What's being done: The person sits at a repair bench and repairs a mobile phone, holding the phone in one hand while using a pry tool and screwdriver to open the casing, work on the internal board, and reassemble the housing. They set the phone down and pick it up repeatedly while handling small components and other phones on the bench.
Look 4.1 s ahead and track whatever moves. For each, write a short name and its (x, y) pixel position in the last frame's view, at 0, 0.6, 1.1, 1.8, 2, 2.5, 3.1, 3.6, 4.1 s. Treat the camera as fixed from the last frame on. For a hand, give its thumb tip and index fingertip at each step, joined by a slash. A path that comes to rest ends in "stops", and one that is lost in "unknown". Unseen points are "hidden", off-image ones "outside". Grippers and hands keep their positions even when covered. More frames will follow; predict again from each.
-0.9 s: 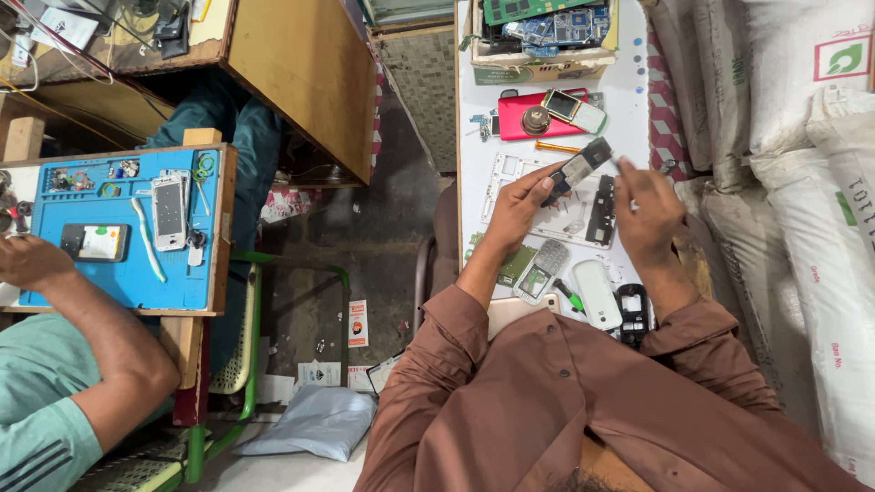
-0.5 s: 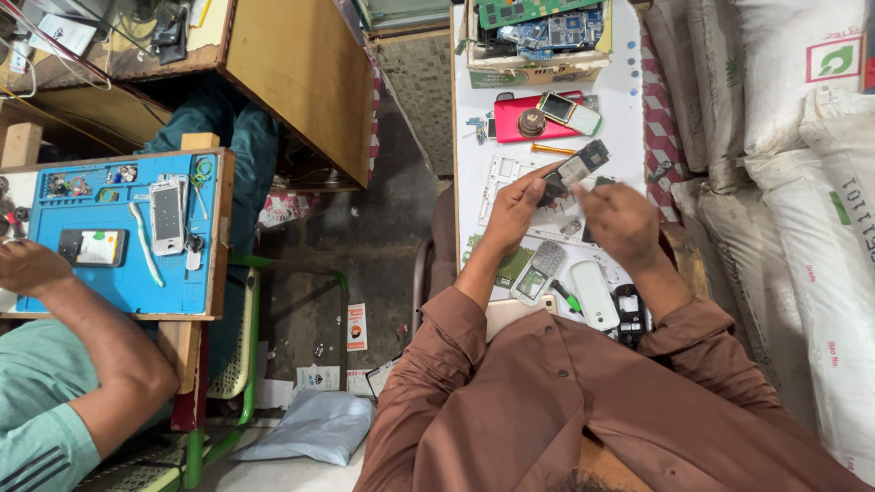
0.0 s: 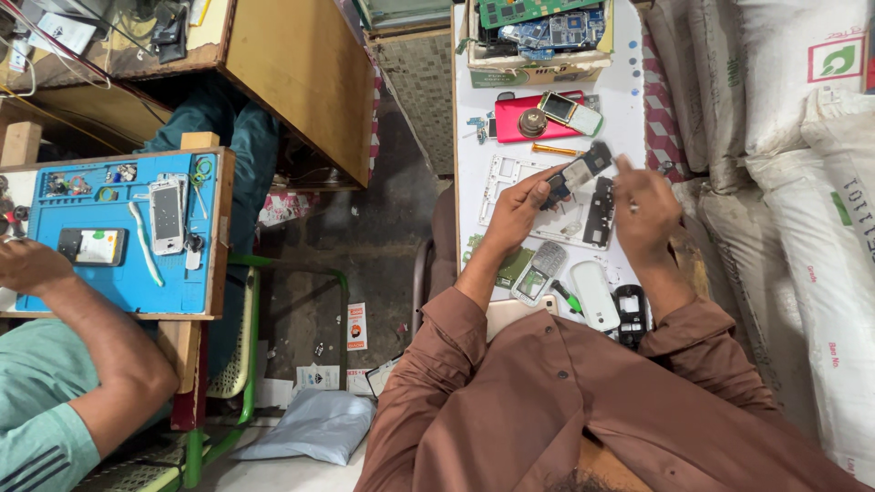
blue phone circuit board: (576, 172) (563, 189) (566, 186) (564, 177) (561, 173) (552, 168) (559, 160) (564, 161) (571, 162)
small dark cleaning brush: (623, 175) (608, 191) (606, 190) (588, 195) (618, 177) (603, 174) (597, 169) (615, 164) (576, 188)
left hand: (550, 184)/(567, 168) (535, 197)/(550, 184) (533, 194)/(551, 180) (531, 185)/(550, 171) (531, 183)/(546, 168) (526, 175)/(540, 164) (531, 165)/(552, 152) (535, 166)/(557, 154) (543, 171)/(561, 155)
right hand: (616, 173)/(618, 162) (609, 202)/(607, 178) (601, 199)/(602, 181) (596, 201)/(590, 183) (616, 188)/(617, 162) (601, 194)/(603, 195) (601, 175)/(599, 157) (608, 173)/(608, 150) (583, 194)/(574, 179)

